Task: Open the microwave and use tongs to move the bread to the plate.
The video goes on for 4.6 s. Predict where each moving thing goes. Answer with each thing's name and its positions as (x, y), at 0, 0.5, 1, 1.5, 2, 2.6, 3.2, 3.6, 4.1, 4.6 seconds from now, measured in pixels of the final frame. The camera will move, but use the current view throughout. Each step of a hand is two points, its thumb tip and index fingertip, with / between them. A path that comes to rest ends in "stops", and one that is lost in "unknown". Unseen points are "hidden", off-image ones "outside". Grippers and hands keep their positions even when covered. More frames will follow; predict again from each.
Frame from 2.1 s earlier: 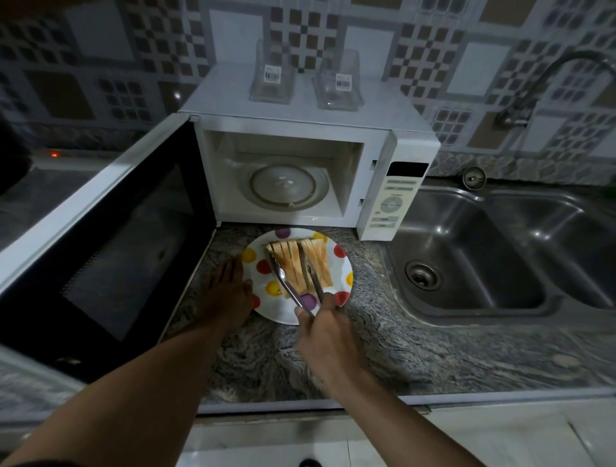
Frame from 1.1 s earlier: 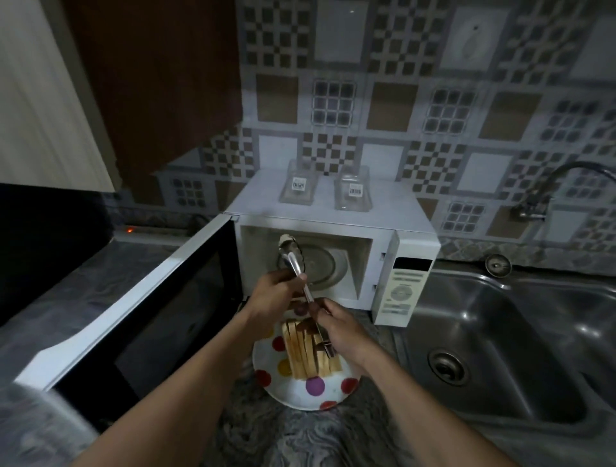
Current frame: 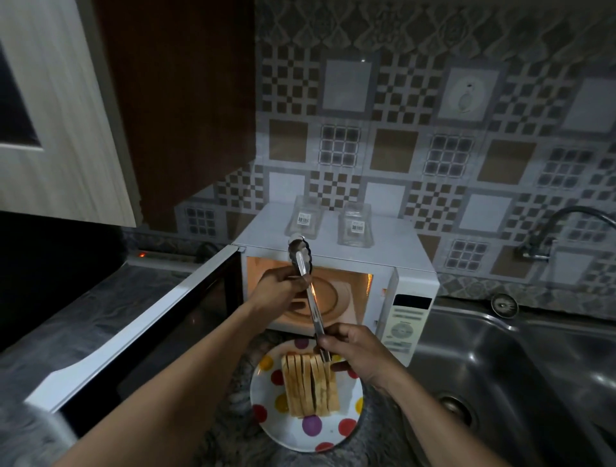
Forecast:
metal tongs: (311, 295) (310, 294) (315, 292) (319, 295) (313, 297) (298, 324) (260, 369) (268, 389) (274, 397) (272, 396)
left hand: (310, 278)/(313, 279) (310, 275)/(313, 275) (315, 273)/(317, 272) (318, 271)/(320, 274) (310, 303)/(318, 305) (304, 313)/(302, 319) (268, 359)/(259, 365) (283, 382)/(271, 381) (262, 380)/(264, 384) (257, 398)/(263, 382)
right hand: (317, 337)/(314, 336) (313, 342)/(312, 329) (318, 326)/(315, 318) (320, 307)/(320, 294) (314, 310)/(310, 285) (321, 319)/(322, 324) (348, 373)/(358, 354) (358, 393)/(356, 362) (357, 395)/(353, 361) (348, 390)/(350, 369)

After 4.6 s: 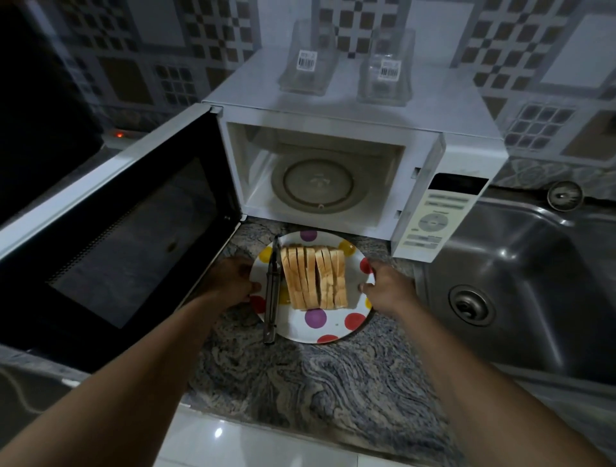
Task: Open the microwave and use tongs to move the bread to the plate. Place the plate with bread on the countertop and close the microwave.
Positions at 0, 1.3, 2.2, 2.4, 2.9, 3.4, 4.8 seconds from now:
metal tongs: (272, 289) (238, 295) outside outside hidden hidden outside
white polka-dot plate: (312, 287) (293, 315) outside outside hidden hidden outside
stack of bread slices: (314, 277) (294, 306) outside hidden hidden hidden outside
left hand: (256, 290)/(261, 275) (233, 293)/(256, 259) outside/(82, 457) outside unknown
right hand: (359, 285)/(363, 264) (358, 331)/(371, 283) outside outside unknown

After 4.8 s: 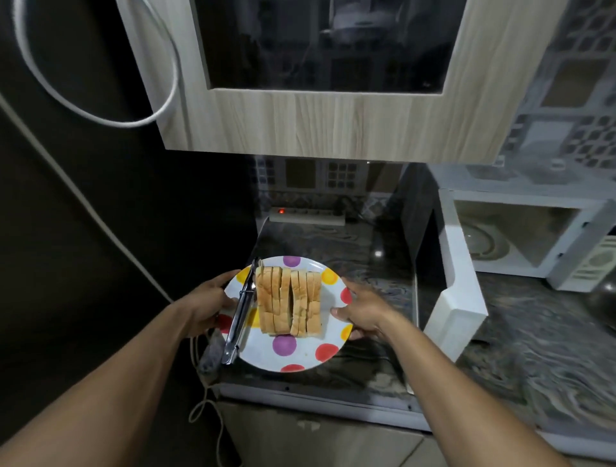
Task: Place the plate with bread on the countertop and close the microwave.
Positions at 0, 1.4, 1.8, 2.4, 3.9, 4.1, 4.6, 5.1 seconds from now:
metal tongs: (242, 309) (272, 310) (270, 310) (270, 310) hidden hidden hidden hidden
white polka-dot plate: (286, 313) (305, 315) (304, 314) (300, 295) stops
stack of bread slices: (289, 301) (306, 305) (305, 305) (298, 295) stops
white microwave door with dark window: (441, 274) (441, 274) (441, 274) (441, 274) (499, 291) (522, 278) (541, 257) (525, 241)
left hand: (233, 308)/(249, 275) (262, 302)/(266, 288) (267, 304)/(266, 291) (256, 288)/(256, 284) (512, 243)/(509, 223) (535, 238)/(521, 214) (567, 226)/(535, 195) (551, 215)/(527, 192)
right hand: (332, 310)/(327, 289) (331, 309)/(344, 288) (332, 307)/(347, 288) (339, 295)/(347, 291) (558, 279)/(574, 240) (591, 263)/(598, 224) (604, 236)/(611, 197) (581, 212)/(581, 195)

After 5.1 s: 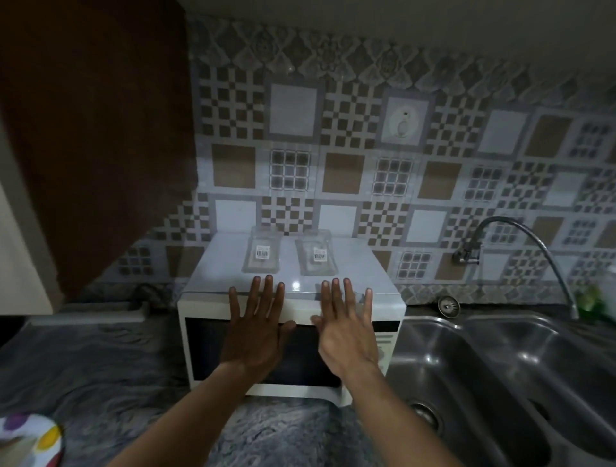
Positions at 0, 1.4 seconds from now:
left hand: (291, 321)/(277, 291) (291, 297)/(282, 285)
right hand: (319, 316)/(329, 292) (318, 298)/(329, 297)

